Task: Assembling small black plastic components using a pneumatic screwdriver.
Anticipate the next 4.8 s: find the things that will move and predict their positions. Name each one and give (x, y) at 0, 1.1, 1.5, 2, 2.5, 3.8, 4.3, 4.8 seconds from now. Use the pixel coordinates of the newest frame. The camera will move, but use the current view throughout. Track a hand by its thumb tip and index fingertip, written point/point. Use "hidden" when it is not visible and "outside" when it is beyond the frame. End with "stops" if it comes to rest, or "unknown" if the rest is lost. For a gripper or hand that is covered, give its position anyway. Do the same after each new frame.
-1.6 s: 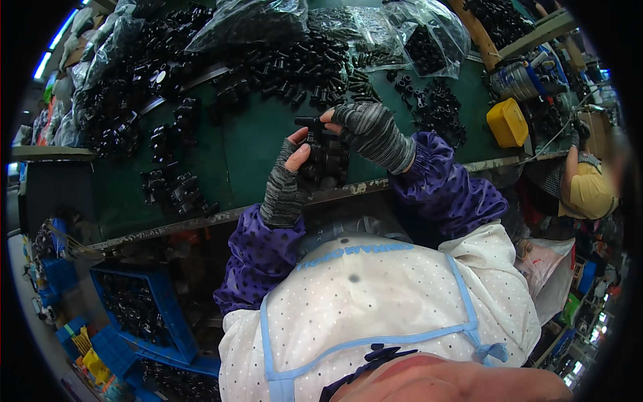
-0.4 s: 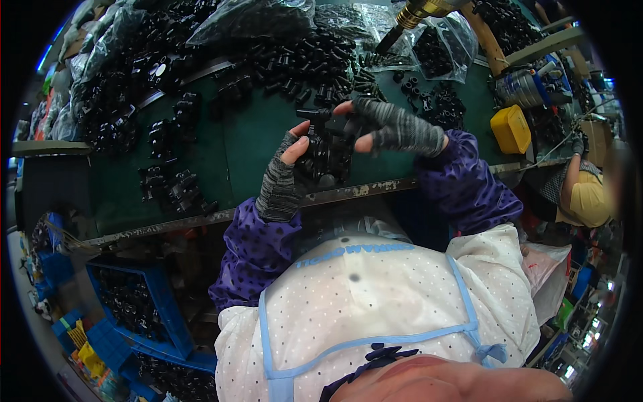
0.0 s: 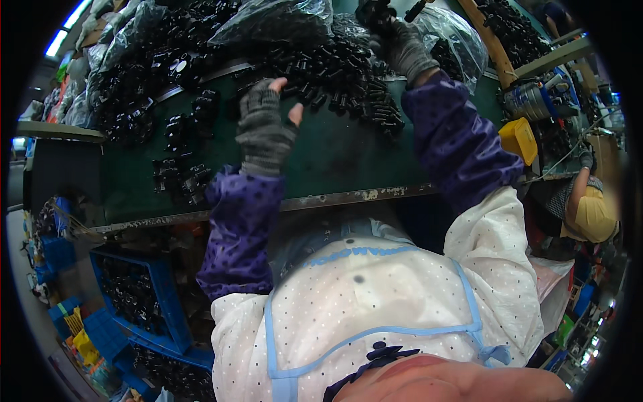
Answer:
pneumatic screwdriver: (416, 10) (416, 10) (416, 10) (406, 25) (395, 44) (424, 2) stops
pink paper slip: hidden hidden (169, 387) (169, 387) (169, 387) (262, 97) (333, 84) (413, 96)
black plastic valve assembly: (239, 98) (325, 143) (326, 151) (342, 145) (333, 138) (323, 151) stops
left hand: (293, 106)/(283, 80) (319, 160)/(325, 118) (328, 159)/(319, 120) (269, 203)/(248, 155) (339, 144)/(326, 104) (266, 82)/(255, 74) (292, 57)/(293, 54) (320, 74)/(319, 72)
right hand: (386, 20)/(372, 25) (371, 97)/(368, 89) (346, 137)/(336, 130) outside (398, 31)/outside (442, 82)/(441, 47) (362, 115)/(355, 104) (455, 113)/(449, 112)

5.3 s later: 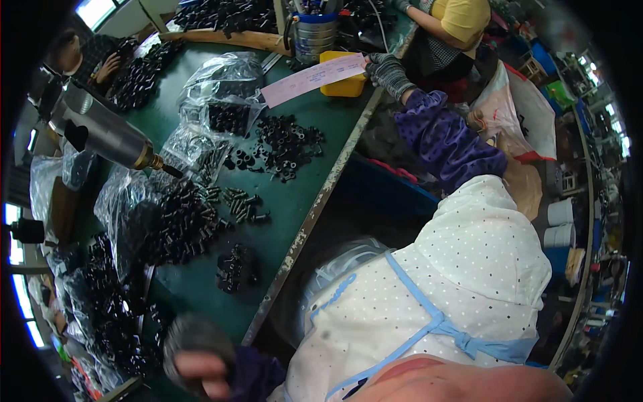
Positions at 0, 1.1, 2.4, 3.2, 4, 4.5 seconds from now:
pink paper slip: (313, 78) (335, 66) stops
right hand: (356, 64)/(356, 63) (361, 96)/(359, 90) (267, 148)/(258, 145) (241, 201)/(233, 197) (239, 235)/(233, 234) (243, 245)/(243, 241)

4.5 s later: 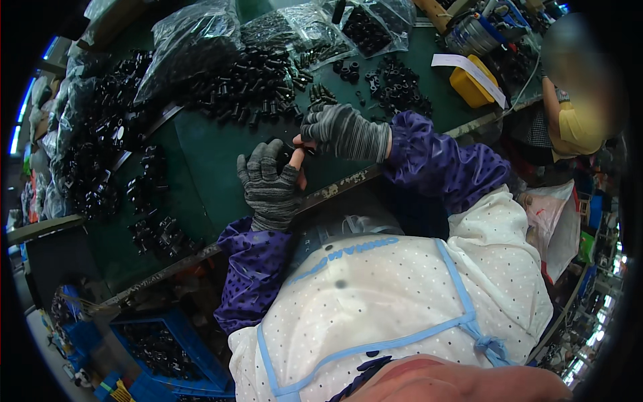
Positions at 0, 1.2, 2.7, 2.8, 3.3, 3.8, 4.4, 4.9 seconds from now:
black plastic valve assembly: (287, 159) (260, 162) (295, 181) (296, 179) (297, 179) (295, 181) (297, 187) (287, 138)
left hand: (298, 177)/(301, 149) (271, 168)/(261, 144) (278, 174)/(292, 149) (276, 172)/(288, 150) unknown
right hand: (303, 144)/(305, 140) (336, 111)/(324, 100) (290, 158)/(281, 137) (291, 155)/(284, 137) (289, 155)/(287, 142) (290, 155)/(287, 149) (295, 163)/(290, 144) (286, 115)/(282, 117)

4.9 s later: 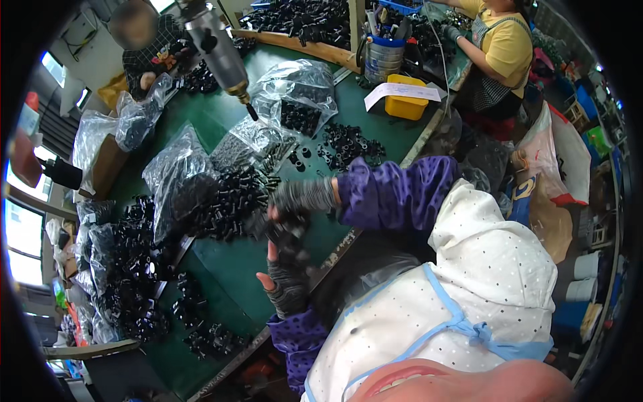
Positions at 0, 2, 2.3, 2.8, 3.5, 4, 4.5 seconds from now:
pink paper slip: (403, 90) (401, 43) (385, 25) (395, 93) (381, 105) stops
black plastic valve assembly: (189, 288) (189, 288) (189, 288) (189, 288) (189, 288) (199, 269) (267, 266)
left hand: (257, 274)/(273, 238) (277, 270)/(275, 248) (277, 263)/(276, 240) (288, 266)/(284, 244) (282, 303)/(264, 288) (199, 275)/(190, 263) (273, 275)/(242, 266)
right hand: (272, 217)/(271, 219) (399, 13)/(400, 16) (400, 14)/(400, 21) (424, 91)/(421, 102) (296, 198)/(285, 192) (303, 173)/(294, 168) (283, 174)/(278, 171)

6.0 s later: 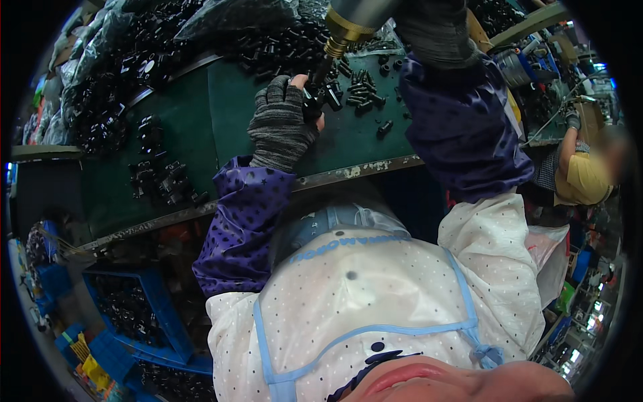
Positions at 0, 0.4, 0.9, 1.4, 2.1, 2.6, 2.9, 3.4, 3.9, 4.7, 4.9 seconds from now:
pneumatic screwdriver: (360, 12) (345, 12) (370, 16) hidden hidden (417, 3) stops
black plastic valve assembly: (311, 103) (305, 101) (332, 118) (314, 131) (315, 128) (318, 130) (318, 132) (317, 140) (318, 143) (310, 143) (304, 134)
left hand: (313, 115)/(299, 77) (310, 112)/(296, 72) (327, 130)/(325, 90) (311, 141)/(317, 113) (314, 144)/(330, 121) (312, 146)/(326, 118) (308, 145)/(314, 113) (308, 133)/(318, 115) (305, 134)/(317, 120) (300, 137)/(310, 119) (283, 128)/(301, 108)
right hand: outside outside outside (377, 95)/(373, 89) (327, 110)/(322, 107) (358, 109)/(348, 91) (375, 74)/(383, 64) (332, 108)/(323, 97) (318, 116)/(318, 105) (319, 122)/(317, 97) (315, 132)/(309, 113)

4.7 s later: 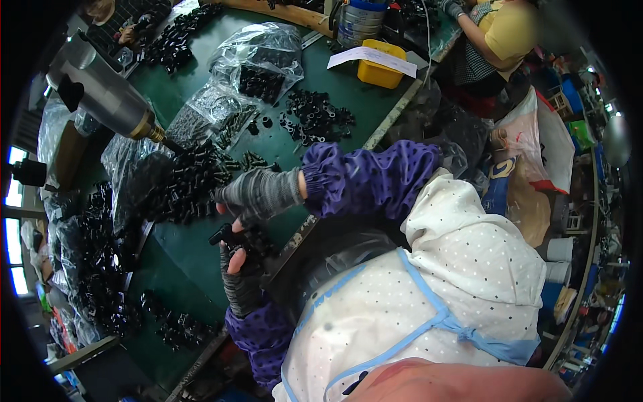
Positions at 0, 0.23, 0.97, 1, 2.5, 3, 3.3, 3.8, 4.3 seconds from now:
pneumatic screwdriver: (100, 92) (100, 92) (100, 92) (100, 92) (197, 114) (191, 131) hidden hidden hidden
black plastic valve assembly: hidden hidden (197, 297) (196, 288) (221, 235) (231, 237) (240, 240) (243, 246) (235, 243)
left hand: (238, 250)/(238, 226) (220, 256)/(223, 227) (202, 294)/(182, 279) (203, 285)/(183, 268) (243, 225)/(208, 210) (252, 227)/(216, 207) (254, 246)/(237, 221) (255, 243)/(242, 227) (256, 244)/(250, 224)
right hand: (240, 229)/(226, 211) (245, 237)/(233, 224) (244, 139)/(244, 139) (244, 140)/(245, 141) (146, 116)/(130, 119) (143, 133)/(123, 141) (307, 161)/(301, 143) (246, 213)/(244, 213) (249, 211)/(241, 210)

